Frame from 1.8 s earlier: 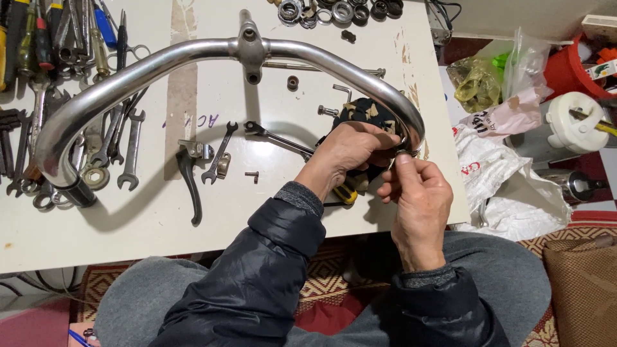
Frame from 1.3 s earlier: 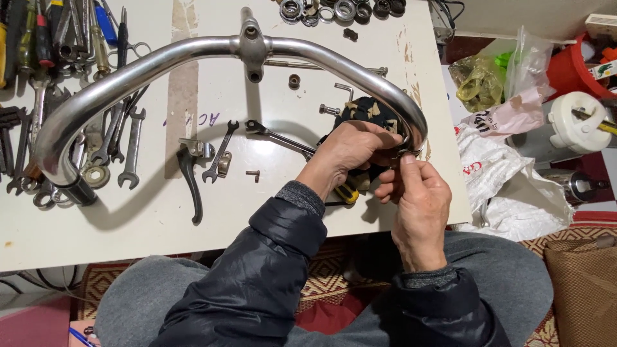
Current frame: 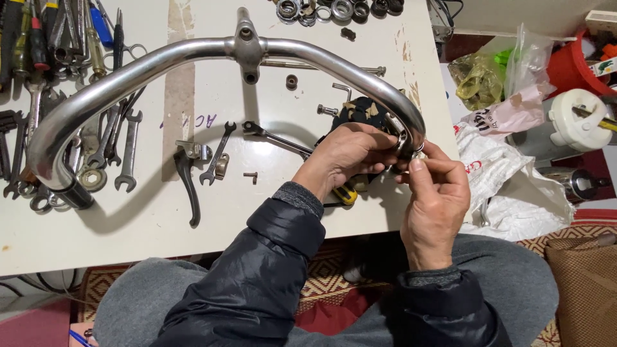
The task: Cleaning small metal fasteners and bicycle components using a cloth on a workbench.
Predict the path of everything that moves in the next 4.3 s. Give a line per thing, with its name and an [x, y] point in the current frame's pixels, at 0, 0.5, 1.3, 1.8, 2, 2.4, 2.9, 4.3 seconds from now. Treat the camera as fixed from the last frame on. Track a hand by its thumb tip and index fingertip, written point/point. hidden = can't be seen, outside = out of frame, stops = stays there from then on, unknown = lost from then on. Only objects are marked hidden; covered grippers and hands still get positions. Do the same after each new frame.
metal brake lever assembly: [401, 145] [396, 144] [345, 130] [234, 142] [220, 168] [210, 194] [194, 193] hidden
small curved metal clamp: [417, 155] [416, 154] [418, 171] [292, 174] [265, 174] [243, 174] [250, 175] hidden
left hand: [391, 139]/[391, 144] [395, 139]/[390, 140] [345, 142]/[346, 143] [237, 155]/[237, 154] [216, 183]/[216, 178] [212, 202]/[206, 202] [187, 205]/[189, 211] [222, 180]/[223, 166]
right hand: [416, 157]/[423, 164] [417, 155]/[427, 162] [419, 183]/[431, 183] [298, 182]/[305, 181] [275, 184]/[279, 183] [252, 180]/[256, 178] [261, 181]/[265, 177] [236, 175]/[243, 178]

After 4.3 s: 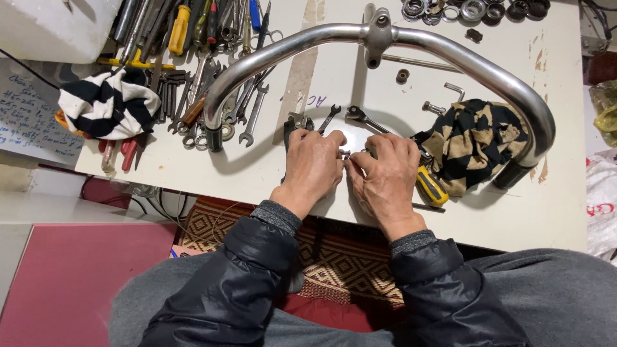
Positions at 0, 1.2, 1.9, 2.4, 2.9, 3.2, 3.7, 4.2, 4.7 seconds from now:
chrome bicycle handlebar: [379, 35] [379, 35] [379, 35] [371, 25] outside outside outside outside outside
small dark screw: [345, 154] [340, 140] stops
left hand: [335, 160]/[340, 147] [333, 149]/[337, 147] [320, 141]/[328, 145] [233, 74]/[201, 44] [214, 38]/[212, 42] outside outside outside outside
right hand: [349, 157]/[354, 161] [380, 143]/[383, 138] [511, 115]/[551, 81] [483, 100]/[490, 97] [535, 52]/[548, 63] outside outside outside outside

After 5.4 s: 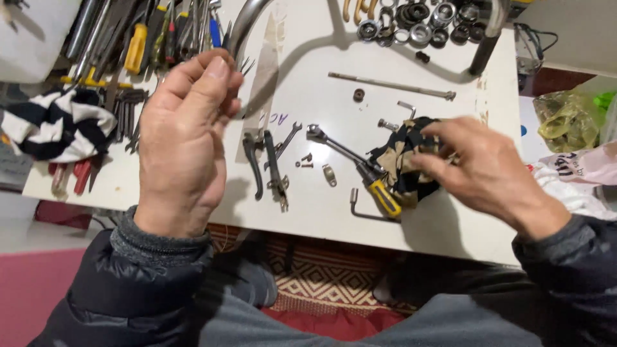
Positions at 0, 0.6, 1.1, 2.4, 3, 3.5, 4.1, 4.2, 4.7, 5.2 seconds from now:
small curved metal clamp: [330, 175] [330, 175] [338, 181] [339, 175] [343, 179] stops
black and tan striped cloth: [410, 159] [421, 165] [436, 161] [505, 168] [488, 188] stops
metal ratchet wrench: [345, 151] [345, 151] [345, 151] [345, 151] [345, 151] [347, 159] [413, 162] [407, 175] [403, 187] [502, 118]
yellow and black screwdriver: [381, 194] [381, 194] [381, 194] [381, 194] [381, 194] [381, 194] [381, 194] [381, 194] [402, 199] [499, 131]
dark L-shaped socket wrench: [364, 215] [364, 215] [364, 215] [364, 215] [364, 215] [364, 215] [364, 215] [364, 215] [364, 215] [400, 230]
left hand: [216, 73]/[226, 57] [233, 145]/[245, 140] [336, 198]/[331, 194] [350, 183]/[330, 195] [347, 196]/[331, 204] [279, 179]/[263, 182] [327, 195]/[309, 183] [332, 197]/[314, 184] [368, 225]/[361, 215] [373, 221]/[377, 221]
right hand: [418, 161]/[426, 135] [418, 164]/[432, 132] [470, 143]/[467, 135] [576, 113]/[562, 113] [386, 173]/[393, 161] [356, 166]/[358, 163] [427, 181]/[424, 180] [416, 193]/[421, 187] [393, 215]/[413, 185] [484, 146]/[497, 124]

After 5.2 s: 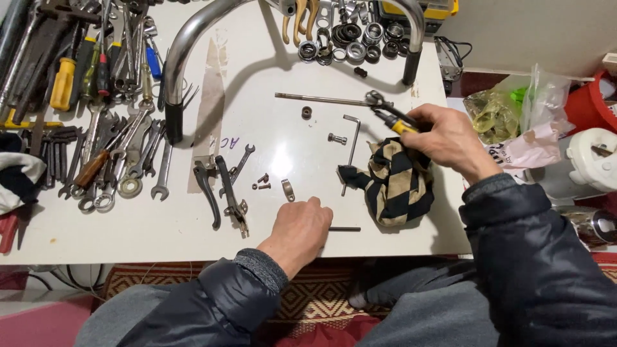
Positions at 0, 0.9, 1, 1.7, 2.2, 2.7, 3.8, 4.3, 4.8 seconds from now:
black and tan striped cloth: [395, 183] [395, 183] [395, 183] [395, 183] [395, 183] [395, 183] [404, 195] [402, 195] [391, 199]
metal ratchet wrench: [398, 115] [415, 111] [412, 110] [407, 118] stops
yellow and black screwdriver: [399, 126] [411, 119] [409, 119] [404, 126] stops
dark L-shaped socket wrench: [337, 228] [337, 231] [337, 230] [328, 200] [322, 197] [324, 185] [381, 132] [372, 144] [372, 144]
silver hex key: [353, 147] [353, 147] [353, 147] [356, 136] [350, 126] [308, 146] [386, 123] [436, 99] [425, 106]
left hand: [313, 224]/[317, 224] [318, 236]/[312, 237] [319, 237]/[313, 237] [310, 219]/[300, 220] [305, 217]/[296, 216] [304, 197]/[295, 202] [365, 219]/[381, 193] [385, 214]/[412, 196] [378, 225]/[375, 229]
right hand: [396, 142]/[405, 122] [410, 131]/[422, 121] [403, 131]/[420, 115] [345, 159]/[359, 159] [355, 149]/[358, 153] [338, 160]/[326, 155] [400, 137]/[402, 135] [448, 119]/[446, 116] [436, 125]/[437, 118]

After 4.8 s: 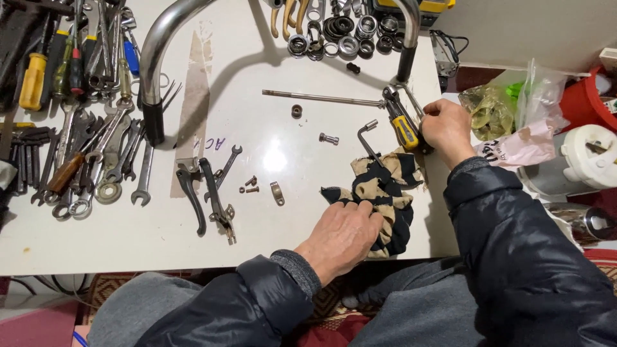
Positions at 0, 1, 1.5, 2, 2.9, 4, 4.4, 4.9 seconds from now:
small curved metal clamp: [278, 193] hidden hidden hidden hidden hidden hidden [334, 182]
black and tan striped cloth: [381, 200] [394, 188] [372, 186] [347, 182] [360, 190] [362, 196] [359, 206] [343, 205]
silver hex key: [415, 101] [403, 120] stops
left hand: [367, 225]/[364, 229] [273, 198]/[254, 205] [268, 193]/[262, 202] [327, 191]/[335, 174] [340, 182]/[348, 188] [332, 190]/[346, 185] [346, 198]/[357, 190] [324, 185]/[334, 164]
right hand: [425, 120]/[427, 113] [449, 159]/[447, 166] [426, 134]/[420, 137] [368, 188]/[360, 145] [363, 182]/[360, 144] [377, 190]/[375, 174] [373, 182]/[366, 165] [361, 179]/[352, 157]

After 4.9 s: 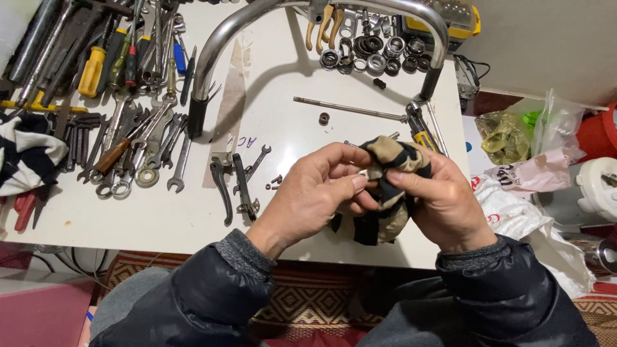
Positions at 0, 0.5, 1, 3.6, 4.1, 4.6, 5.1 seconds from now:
small curved metal clamp: [367, 178] [360, 189] [358, 187] hidden hidden hidden hidden
black and tan striped cloth: [384, 188] [375, 199] [375, 200] hidden hidden [349, 157] [350, 179]
left hand: [360, 178]/[369, 161] [367, 164]/[366, 161] [357, 163]/[361, 158] outside [131, 346]/outside outside [316, 168]/[316, 162]
right hand: [394, 177]/[386, 157] [381, 189]/[381, 176] [380, 187]/[381, 173] unknown

